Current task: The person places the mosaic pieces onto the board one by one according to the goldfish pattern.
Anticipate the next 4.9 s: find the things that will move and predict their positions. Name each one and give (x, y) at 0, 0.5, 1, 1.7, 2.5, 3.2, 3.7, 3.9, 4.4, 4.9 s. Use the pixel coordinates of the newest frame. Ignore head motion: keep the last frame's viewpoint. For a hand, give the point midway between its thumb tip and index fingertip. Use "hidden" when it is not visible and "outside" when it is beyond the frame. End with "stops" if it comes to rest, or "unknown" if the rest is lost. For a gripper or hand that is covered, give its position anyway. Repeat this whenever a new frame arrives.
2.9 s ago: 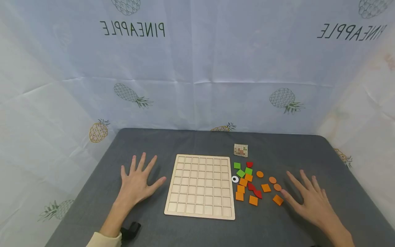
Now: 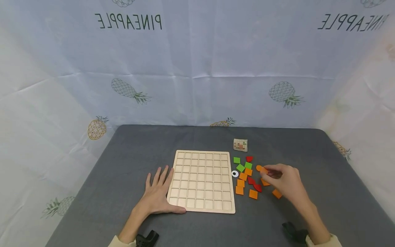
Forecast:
orange round mosaic piece: (264, 170) (235, 166) (218, 171) (192, 177) (176, 181) stops
right hand: (264, 175) (234, 170) (217, 174) (189, 180) (174, 185) stops

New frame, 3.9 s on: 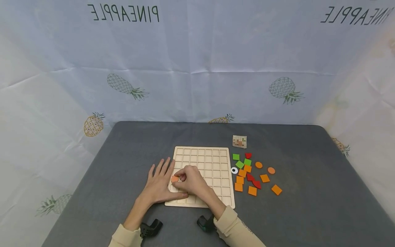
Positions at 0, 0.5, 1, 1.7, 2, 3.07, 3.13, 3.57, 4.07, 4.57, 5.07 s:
orange round mosaic piece: (259, 165) (259, 165) (259, 165) (259, 165) (259, 165) hidden hidden (258, 164) (258, 164) (253, 158) (232, 156)
right hand: (172, 183) (172, 183) (173, 183) (175, 181) (188, 173) (258, 161) (258, 162) (258, 166) (258, 167) (252, 162) (231, 158)

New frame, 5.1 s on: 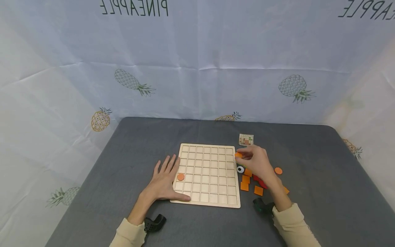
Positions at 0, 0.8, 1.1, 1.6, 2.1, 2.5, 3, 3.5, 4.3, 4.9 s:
orange round mosaic piece: (239, 155) (202, 158) (193, 160) (185, 161) stops
right hand: (238, 157) (199, 160) (190, 161) (182, 163) (181, 163) (179, 163) (180, 164) (180, 163) (206, 161) (241, 169)

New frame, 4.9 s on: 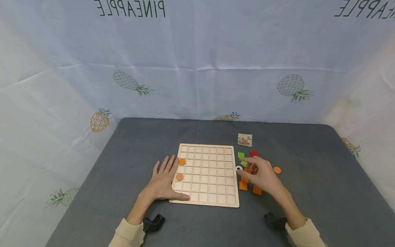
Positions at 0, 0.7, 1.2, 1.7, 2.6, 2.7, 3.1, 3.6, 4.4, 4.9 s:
orange round mosaic piece: (277, 169) (277, 169) (277, 169) (277, 170) (276, 170) (275, 170) (262, 165) (236, 163) (201, 173) (189, 179)
right hand: (239, 168) (271, 173) (280, 173) (278, 174) (277, 174) (276, 174) (263, 169) (236, 167) (199, 176) (186, 184)

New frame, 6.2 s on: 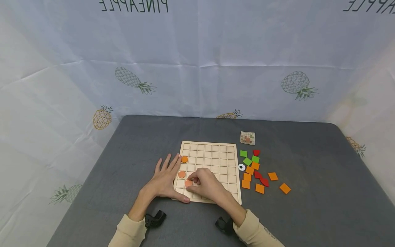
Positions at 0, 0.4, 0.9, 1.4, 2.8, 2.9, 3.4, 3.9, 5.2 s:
red quarter-circle mosaic piece: (265, 183) (265, 183) (265, 183) hidden (264, 180) (264, 180) (265, 181) (263, 177) (209, 177)
right hand: (186, 188) (187, 186) (200, 178) (234, 175) (266, 185) (266, 185) (267, 186) (263, 183) (208, 183)

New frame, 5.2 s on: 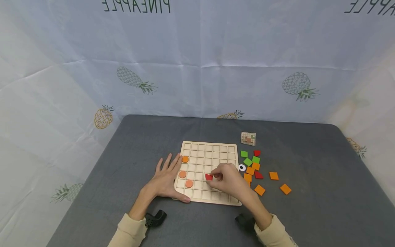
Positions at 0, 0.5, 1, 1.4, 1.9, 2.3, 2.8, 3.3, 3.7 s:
red quarter-circle mosaic piece: (209, 177) (200, 182) stops
right hand: (209, 183) (199, 187) (197, 188) (197, 188) (197, 185) (207, 176) (226, 167) (237, 168) (241, 169)

